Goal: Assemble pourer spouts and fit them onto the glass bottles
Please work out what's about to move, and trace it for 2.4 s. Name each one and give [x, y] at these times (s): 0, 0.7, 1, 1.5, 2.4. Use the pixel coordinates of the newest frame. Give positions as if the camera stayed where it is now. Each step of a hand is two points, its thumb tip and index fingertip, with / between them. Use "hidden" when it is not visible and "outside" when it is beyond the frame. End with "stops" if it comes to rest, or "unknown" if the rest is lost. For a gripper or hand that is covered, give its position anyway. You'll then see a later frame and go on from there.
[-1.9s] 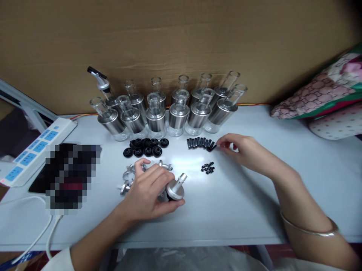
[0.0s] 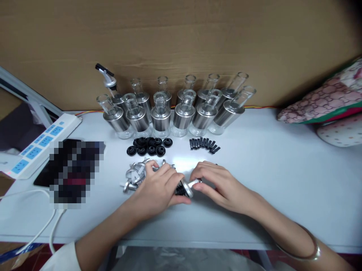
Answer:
silver pourer spout: [189, 187] [193, 187] [205, 183] [211, 168] [173, 174]
black ribbed stopper: [180, 190] [185, 186] [171, 176] [156, 144] hidden
left hand: [193, 200]/[179, 183] [184, 184]/[179, 192] [163, 169]/[162, 185] [159, 145]/[156, 139] [150, 193]/[142, 155]
right hand: [193, 186]/[192, 187] [197, 186]/[196, 185] [216, 180]/[208, 178] [219, 176]/[209, 171] [181, 178]/[177, 175]

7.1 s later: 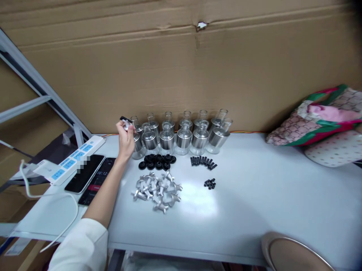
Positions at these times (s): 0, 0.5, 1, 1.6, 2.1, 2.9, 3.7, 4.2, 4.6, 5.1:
glass bottle with steel sleeve: [137, 145] [137, 144] [132, 138] [177, 175] [178, 176] [173, 184] [133, 140] [136, 141] stops
silver pourer spout: [127, 126] [128, 128] [126, 115] [182, 149] [186, 146] [188, 144] [236, 119] [238, 122] [206, 130] [186, 172]
black ribbed stopper: hidden hidden hidden hidden hidden hidden [231, 127] [232, 129] [199, 133] [182, 177]
black flip lever: [126, 120] [127, 121] [124, 106] [183, 139] [190, 130] [193, 129] [245, 101] [249, 101] [222, 120] [193, 162]
left hand: [131, 125]/[128, 123] [132, 128]/[131, 127] [133, 118]/[128, 116] [195, 157]/[192, 143] [189, 149]/[194, 148] [192, 150]/[190, 166] [120, 117]/[128, 123] [127, 121]/[135, 126] [125, 123]/[124, 118] [190, 190]/[184, 170]

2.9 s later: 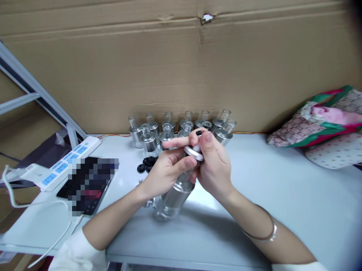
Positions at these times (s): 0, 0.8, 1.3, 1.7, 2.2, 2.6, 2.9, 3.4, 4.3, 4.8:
glass bottle with steel sleeve: [176, 194] [131, 142] [134, 142] stops
silver pourer spout: [195, 151] [248, 122] [250, 126] [212, 133] [188, 177] [183, 182] [183, 184] [184, 190] [183, 191] [179, 188]
black ribbed stopper: hidden [242, 131] [243, 134] [204, 137] [184, 183] [178, 187] [178, 190] [179, 196] [177, 196] [174, 194]
black flip lever: [200, 134] [260, 103] [265, 103] [232, 123] [195, 166] [190, 173] [190, 176] [190, 178] [202, 172] [213, 166]
small black spout tip: hidden hidden hidden hidden hidden [187, 170] [186, 174] [186, 177] [186, 178] [182, 175]
left hand: [200, 159]/[195, 174] [116, 117]/[125, 124] [124, 122]/[132, 126] [122, 124]/[121, 118] [193, 197]/[186, 176] [184, 193]/[183, 177] [187, 200]/[182, 180] [190, 202]/[186, 190] [185, 199]/[182, 190] [181, 194]/[178, 188]
right hand: [204, 130]/[194, 147] [264, 97]/[250, 118] [268, 101]/[252, 122] [229, 122]/[219, 130] [191, 171]/[186, 163] [190, 185]/[187, 168] [189, 188]/[188, 170] [192, 188]/[184, 174] [209, 174]/[202, 176] [215, 161]/[220, 172]

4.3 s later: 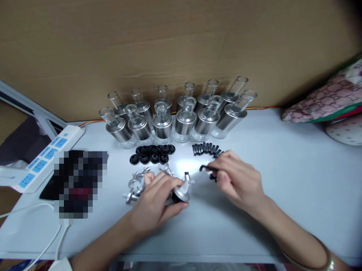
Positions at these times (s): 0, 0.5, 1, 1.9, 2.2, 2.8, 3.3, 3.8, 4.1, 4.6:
silver pourer spout: [183, 190] [178, 188] [178, 189] [180, 191] [180, 189] [182, 188] [186, 189] [186, 201] [185, 197] [186, 197]
black flip lever: [208, 168] [218, 152] [206, 162] [204, 156] [204, 157] hidden hidden [208, 158] stops
small black spout tip: [187, 174] [181, 171] [181, 172] [183, 173] [183, 173] [185, 172] [192, 180] [201, 190] [215, 161] hidden
left hand: [187, 202]/[182, 188] [181, 196]/[176, 186] [181, 199]/[178, 186] [184, 202]/[179, 187] [183, 199]/[180, 185] [185, 198]/[180, 184] [187, 200]/[183, 183] [189, 213]/[184, 194] stops
right hand: [217, 168]/[208, 171] [219, 146]/[225, 158] [213, 158]/[224, 172] [208, 156]/[204, 153] [210, 153]/[206, 151] [193, 164]/[187, 160] [196, 181]/[185, 176] [206, 196]/[198, 199] [220, 157]/[215, 157] [225, 144]/[221, 154]

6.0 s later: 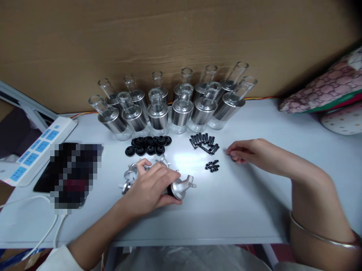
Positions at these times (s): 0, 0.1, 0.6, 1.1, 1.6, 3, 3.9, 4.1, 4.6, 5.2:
small black spout tip: hidden hidden [229, 155] [223, 158] [214, 161] [213, 160] hidden hidden hidden hidden

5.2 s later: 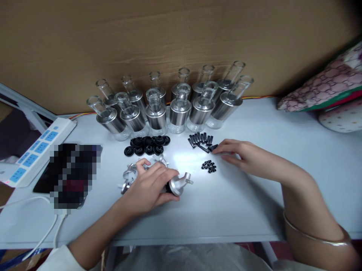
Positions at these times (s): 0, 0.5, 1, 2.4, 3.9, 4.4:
silver pourer spout: [178, 184] [180, 186] [182, 184] [188, 186] [187, 181] [186, 169]
black ribbed stopper: [169, 187] [170, 187] [173, 184] [178, 186] [177, 181] [137, 148]
left hand: [181, 197]/[176, 176] [181, 198]/[177, 180] [181, 189]/[171, 185] [178, 190]/[173, 178] [173, 183]/[168, 175] [140, 152]/[134, 152]
right hand: [222, 156]/[212, 155] [188, 189]/[180, 182] [191, 178]/[188, 177] [198, 187]/[202, 188] [195, 178]/[208, 197] [195, 173]/[195, 181]

